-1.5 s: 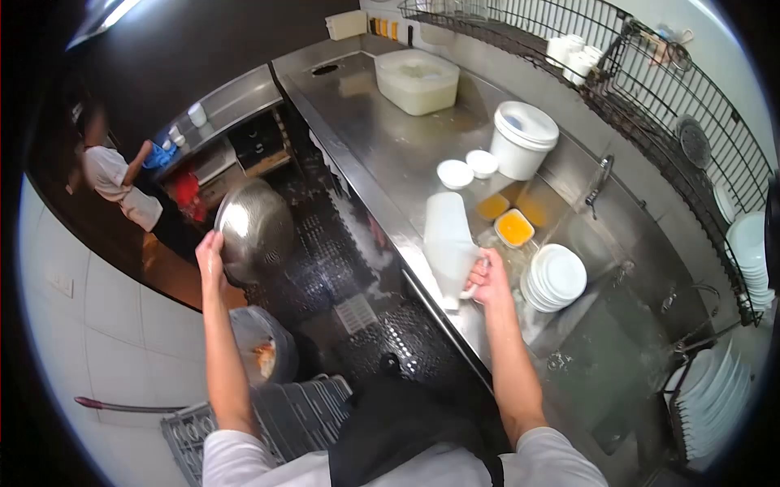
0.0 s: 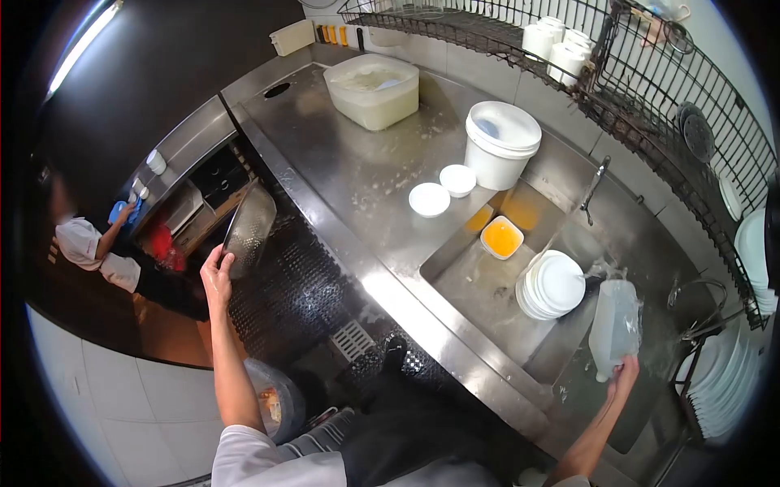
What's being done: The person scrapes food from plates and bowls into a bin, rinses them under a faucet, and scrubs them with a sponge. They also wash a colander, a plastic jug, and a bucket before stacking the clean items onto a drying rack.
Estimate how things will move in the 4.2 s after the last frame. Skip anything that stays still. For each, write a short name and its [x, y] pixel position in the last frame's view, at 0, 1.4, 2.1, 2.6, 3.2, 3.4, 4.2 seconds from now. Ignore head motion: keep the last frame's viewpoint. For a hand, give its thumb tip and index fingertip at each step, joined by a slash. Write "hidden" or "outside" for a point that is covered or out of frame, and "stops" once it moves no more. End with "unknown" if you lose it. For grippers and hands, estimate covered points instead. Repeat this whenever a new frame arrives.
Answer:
round metal colander bowl: [249, 229] [400, 133] [432, 120] stops
cut translucent plastic jug: [615, 326] [605, 365] [613, 300] [502, 123] [463, 98] [552, 213] [638, 354]
small white bowl: [429, 200] [429, 200] [429, 200] [429, 200] [429, 200] [429, 200] [419, 186]
left hand: [231, 255]/[230, 247] [382, 149]/[389, 144] [362, 178]/[347, 168] [339, 196]/[333, 181] [334, 194]/[331, 180] [338, 193]/[333, 181] [409, 188]/[410, 197]
right hand: [626, 355]/[626, 353] [598, 375]/[609, 382] [620, 331]/[619, 332] [521, 114]/[523, 122] [492, 82]/[488, 90] [588, 221]/[579, 231] [583, 337]/[590, 341]

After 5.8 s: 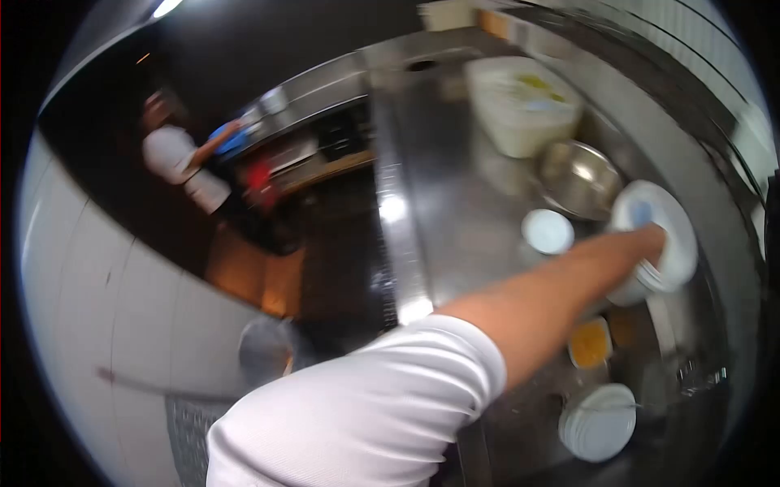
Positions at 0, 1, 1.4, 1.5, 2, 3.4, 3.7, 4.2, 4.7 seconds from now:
left hand: [649, 276]/[644, 259] [633, 276]/[628, 268] [636, 267]/[636, 257] [637, 267]/[638, 258] unknown

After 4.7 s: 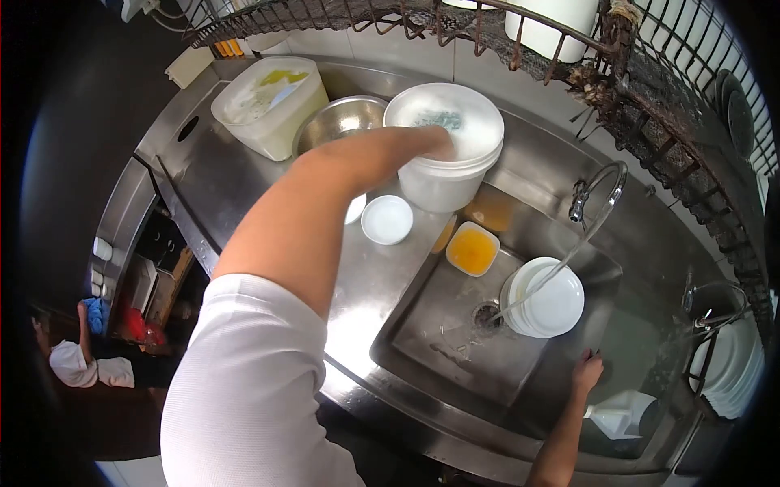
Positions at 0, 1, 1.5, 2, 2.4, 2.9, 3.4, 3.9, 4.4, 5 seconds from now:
stack of small white sauce dishes: hidden hidden hidden [418, 147] [430, 152] [440, 94] [518, 300] [500, 304] [496, 308] [505, 303]
right hand: [588, 350]/[592, 355] [588, 351]/[593, 354] [588, 350]/[594, 353] [590, 349]/[594, 354] [590, 351]/[594, 355] [604, 339]/[609, 339] [537, 278]/[525, 274] [526, 285]/[514, 285] stops

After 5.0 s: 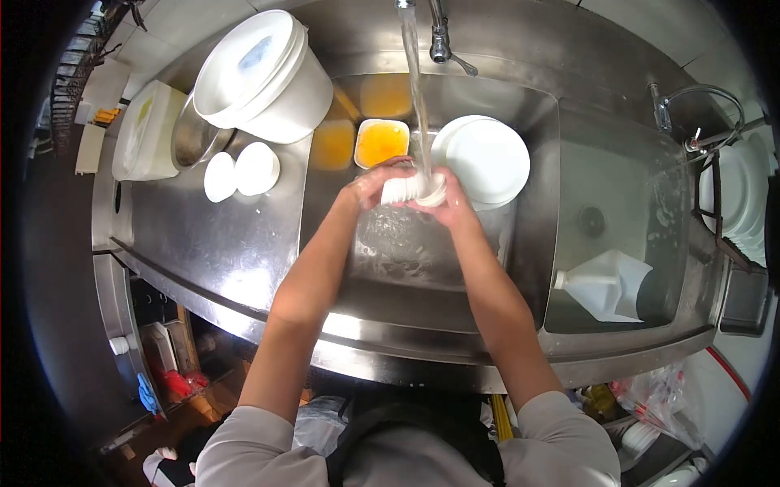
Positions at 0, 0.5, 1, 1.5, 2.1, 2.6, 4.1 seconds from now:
stack of small white sauce dishes: [413, 189] [424, 190] [422, 195] [420, 199] [422, 205] [419, 196] [579, 240]
left hand: [418, 175]/[420, 167] [425, 161]/[429, 179] [427, 165]/[428, 184] [430, 181]/[414, 172] [432, 193]/[421, 171] [417, 168]/[420, 170] [598, 234]/[600, 247]
right hand: [436, 164]/[420, 167] [441, 165]/[422, 175] [444, 173]/[421, 180] [439, 176]/[421, 180] [444, 186]/[420, 186] [447, 188]/[425, 186] [598, 215]/[592, 221]

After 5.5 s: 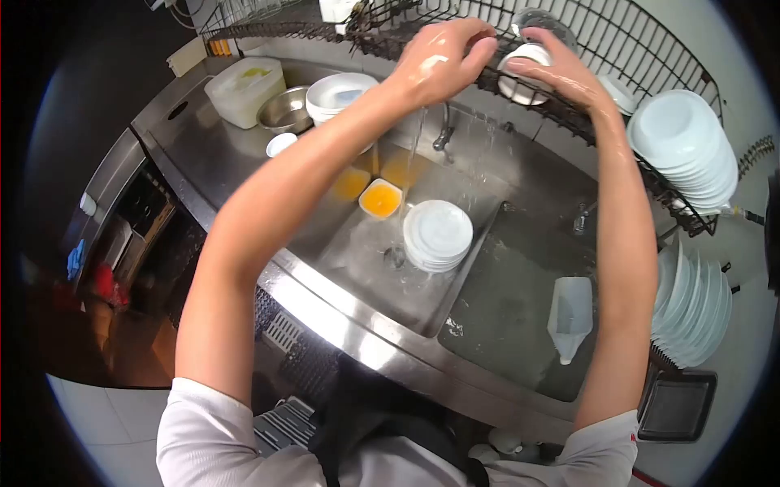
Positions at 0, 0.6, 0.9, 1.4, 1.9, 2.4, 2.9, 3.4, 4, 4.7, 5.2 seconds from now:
blue and green sponge: [347, 95] [348, 99] [349, 101] [365, 79] [425, 216] [377, 230] [326, 245] [298, 230] [357, 239] [395, 226] [308, 207]
curved chrome faucet spout: [445, 112] [445, 112] [451, 98] [458, 99] stops
round white plate: [440, 231] [440, 231] [440, 231] [442, 230] [434, 218] [431, 222] [323, 208] [276, 203] stops
round white plate: hidden hidden hidden hidden hidden hidden [414, 215] [440, 229] [440, 224] [397, 222] [346, 210]
left hand: [488, 47]/[482, 40] [353, 109]/[361, 94] [349, 121]/[348, 117] [361, 79]/[367, 70] [419, 227]/[430, 213] [405, 221]/[404, 225] [324, 231]/[330, 234] [294, 222]/[309, 228] [356, 230]/[361, 235] [399, 235]/[403, 220] [328, 211]/[334, 212]
right hand: [516, 68]/[529, 31] [442, 136]/[451, 138] [434, 104]/[448, 114] [445, 253]/[454, 261] [446, 241]/[454, 242] [442, 236]/[449, 238] [345, 202]/[351, 202] [436, 252]/[446, 255] [451, 250]/[461, 256] [419, 231]/[424, 237] [367, 209]/[372, 215]

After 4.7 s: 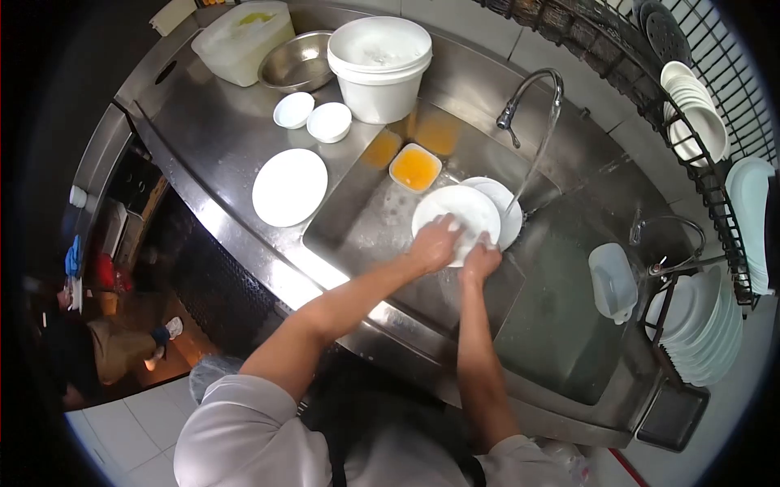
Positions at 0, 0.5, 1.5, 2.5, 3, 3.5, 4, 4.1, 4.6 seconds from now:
blue and green sponge: [451, 228] [338, 199] [378, 56] [474, 178] [394, 207] [314, 238] [357, 80] [380, 26] [447, 145]
round white plate: [455, 223] [388, 204] [283, 181] [283, 181] [283, 181] hidden hidden hidden hidden
round white plate: [498, 208] [498, 208] [490, 216] [467, 232] [431, 168] [264, 168] [303, 164] stops
left hand: [452, 235]/[458, 216] [364, 204]/[369, 201] [379, 69]/[369, 65] [473, 202]/[471, 174] [404, 193]/[408, 195] [308, 224]/[321, 227] [350, 67]/[359, 65] [382, 32]/[375, 22] [450, 156]/[455, 140]
right hand: [477, 233]/[480, 236] [417, 204]/[419, 206] [484, 239]/[487, 248] [499, 226]/[496, 232] [453, 194]/[449, 197] [309, 176]/[328, 169] [482, 235]/[493, 248] [486, 232]/[493, 247] [507, 217]/[509, 218]

